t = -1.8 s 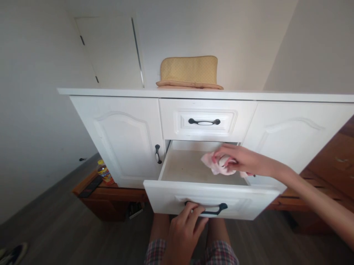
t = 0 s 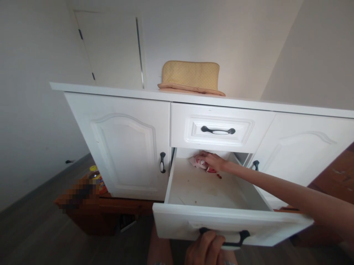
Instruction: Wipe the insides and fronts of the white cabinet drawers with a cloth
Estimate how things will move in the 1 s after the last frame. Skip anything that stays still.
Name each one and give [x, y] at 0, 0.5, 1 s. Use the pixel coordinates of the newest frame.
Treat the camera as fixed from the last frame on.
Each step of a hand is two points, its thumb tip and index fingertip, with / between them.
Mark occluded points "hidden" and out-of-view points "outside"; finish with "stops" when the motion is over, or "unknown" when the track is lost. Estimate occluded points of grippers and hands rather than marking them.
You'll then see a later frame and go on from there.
pink and red cloth: [202, 163] [193, 161] [184, 159]
right hand: [209, 166]/[196, 161] [219, 217]/[200, 210] [189, 164]/[181, 157]

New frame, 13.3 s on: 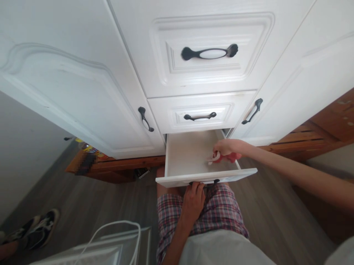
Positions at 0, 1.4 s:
pink and red cloth: [223, 157] [228, 140]
white drawer with black handle: [205, 178] [196, 145]
left hand: [200, 191]/[204, 185] [180, 167]/[182, 160]
right hand: [213, 150]/[216, 148] [226, 138]/[233, 135]

